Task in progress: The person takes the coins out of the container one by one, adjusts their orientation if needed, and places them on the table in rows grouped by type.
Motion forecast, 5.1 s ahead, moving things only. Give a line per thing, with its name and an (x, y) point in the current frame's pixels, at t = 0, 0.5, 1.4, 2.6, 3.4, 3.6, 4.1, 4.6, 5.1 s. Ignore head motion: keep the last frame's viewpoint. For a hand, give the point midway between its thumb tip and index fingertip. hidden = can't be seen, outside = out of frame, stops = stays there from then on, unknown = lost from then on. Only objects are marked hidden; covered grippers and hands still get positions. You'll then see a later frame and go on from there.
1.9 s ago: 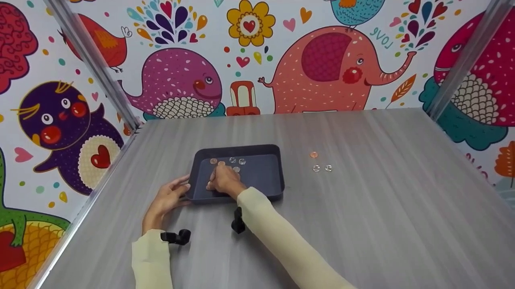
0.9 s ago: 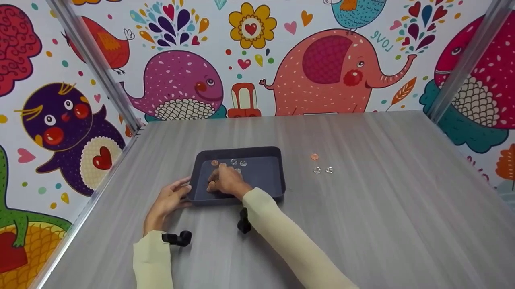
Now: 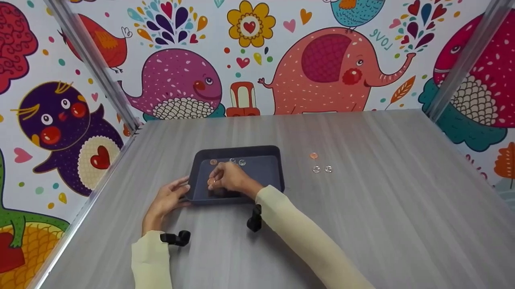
copper coin: (212, 182) (225, 173) (280, 154) (326, 149) (321, 153) stops
right hand: (210, 187) (223, 179) (277, 160) (323, 154) (320, 157) (320, 158) (321, 158) (320, 155) (298, 149)

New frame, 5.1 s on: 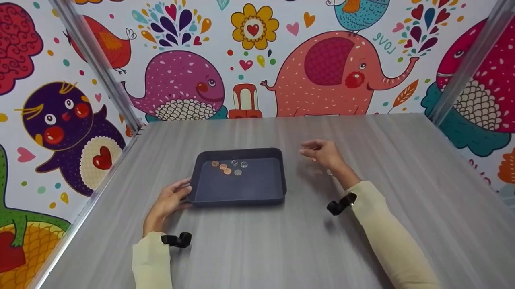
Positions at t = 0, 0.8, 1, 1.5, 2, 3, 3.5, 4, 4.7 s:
right hand: (300, 152) (258, 152) (251, 159) (241, 167) (237, 171) (234, 175) stops

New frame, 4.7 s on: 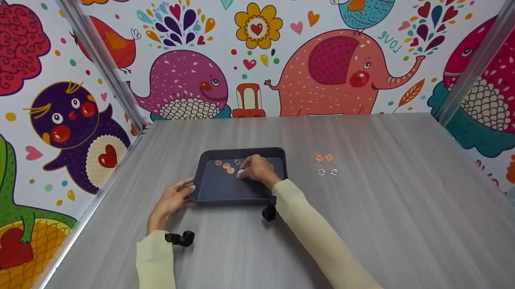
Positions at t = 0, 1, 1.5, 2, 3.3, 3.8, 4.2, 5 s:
silver coin: (241, 171) (241, 174) (245, 171) (255, 167) (338, 149) (346, 163) (343, 170) (343, 171)
right hand: (239, 177) (238, 181) (242, 177) (252, 173) (335, 154) (343, 168) (342, 173) (340, 176)

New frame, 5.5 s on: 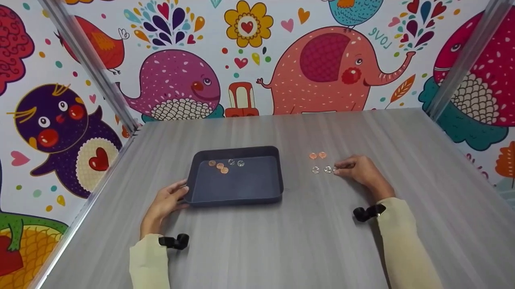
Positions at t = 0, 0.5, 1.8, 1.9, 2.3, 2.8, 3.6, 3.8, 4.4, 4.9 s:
right hand: (334, 173) (336, 160) (278, 151) (273, 151) (253, 153) (246, 159) (241, 165) stops

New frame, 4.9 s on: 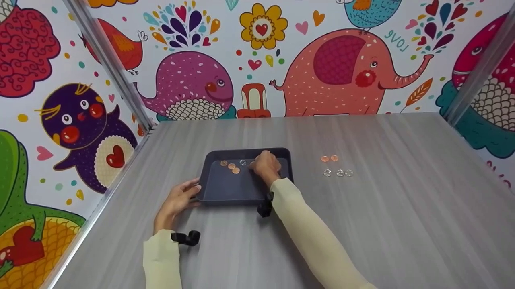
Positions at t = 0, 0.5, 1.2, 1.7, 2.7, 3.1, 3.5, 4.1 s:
silver coin: (253, 165) (252, 165) (254, 166) (254, 168) (255, 167) (264, 164) (277, 165) (309, 160)
right hand: (253, 169) (251, 168) (253, 170) (252, 172) (254, 173) (262, 171) (276, 172) (307, 167)

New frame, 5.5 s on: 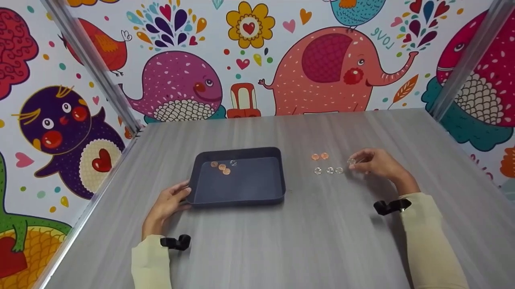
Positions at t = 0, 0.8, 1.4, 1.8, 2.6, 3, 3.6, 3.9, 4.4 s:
right hand: (349, 168) (346, 175) (347, 175) (348, 175) (325, 158) (301, 155) (268, 160) (249, 166) (231, 171)

